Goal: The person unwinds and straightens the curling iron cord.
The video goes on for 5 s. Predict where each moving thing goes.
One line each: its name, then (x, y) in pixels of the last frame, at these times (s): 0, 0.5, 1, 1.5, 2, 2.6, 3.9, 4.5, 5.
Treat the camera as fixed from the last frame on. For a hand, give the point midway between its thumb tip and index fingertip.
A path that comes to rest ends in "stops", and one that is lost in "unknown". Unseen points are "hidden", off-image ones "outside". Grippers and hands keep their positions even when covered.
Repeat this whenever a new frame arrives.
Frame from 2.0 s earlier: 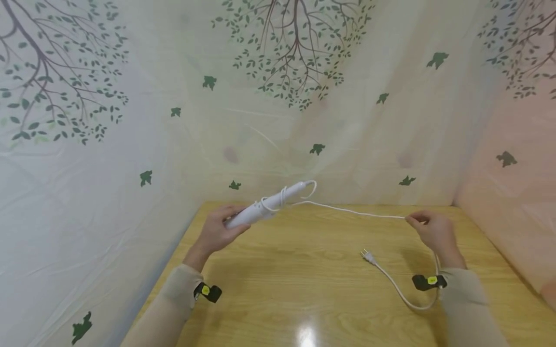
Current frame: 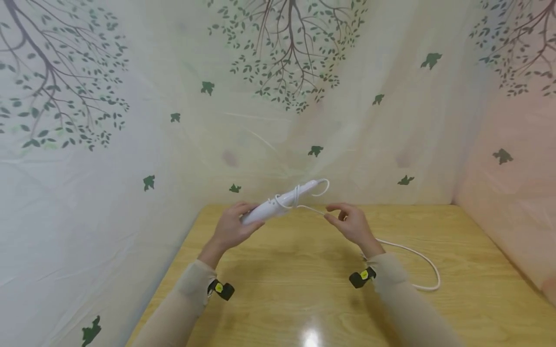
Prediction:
white curling iron with cord: (278, 203) (280, 202) (282, 202) (278, 203) (275, 205) (277, 212) (280, 218) (278, 212) (274, 209)
left hand: (263, 215) (265, 213) (266, 213) (263, 215) (261, 215) (263, 222) (264, 227) (262, 223) (259, 221)
right hand: (327, 212) (313, 212) (301, 218) (302, 233) (317, 227) (335, 197) (353, 208) (336, 239) (328, 258)

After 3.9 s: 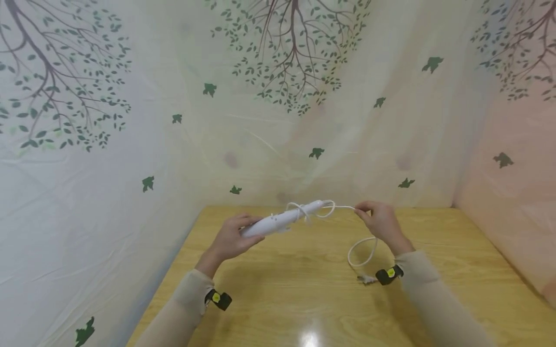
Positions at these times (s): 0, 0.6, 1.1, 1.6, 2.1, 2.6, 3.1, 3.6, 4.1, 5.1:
white curling iron with cord: (281, 220) (279, 215) (275, 211) (273, 212) (275, 216) (276, 223) (281, 230) (286, 242) (286, 237) (280, 223)
left hand: (265, 229) (263, 225) (261, 223) (258, 223) (260, 228) (261, 232) (265, 238) (268, 246) (269, 243) (264, 233)
right hand: (355, 210) (338, 242) (329, 261) (337, 266) (350, 250) (361, 206) (375, 185) (377, 193) (362, 224) (314, 241)

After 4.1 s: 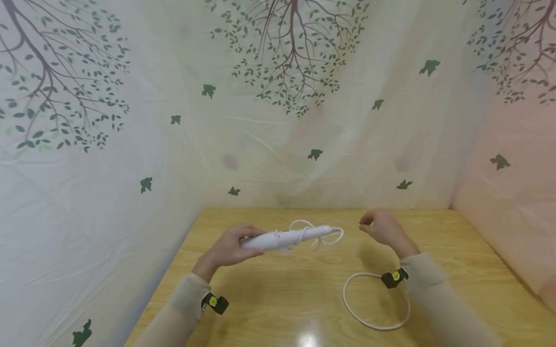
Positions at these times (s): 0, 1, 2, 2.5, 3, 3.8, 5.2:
white curling iron with cord: (285, 238) (279, 224) (277, 223) (275, 222) (273, 218) (278, 226) (278, 238)
left hand: (268, 244) (262, 234) (261, 233) (259, 232) (258, 229) (262, 236) (262, 247)
right hand: (361, 225) (312, 243) (290, 249) (293, 258) (308, 254) (337, 227) (375, 202)

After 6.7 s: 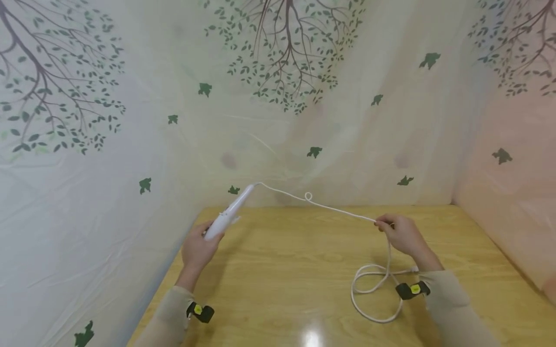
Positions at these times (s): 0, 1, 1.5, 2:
white curling iron with cord: (228, 215) (207, 226) (208, 227) (195, 231)
left hand: (219, 227) (200, 239) (200, 240) (190, 244)
right hand: (378, 222) (411, 249) (431, 258) unknown

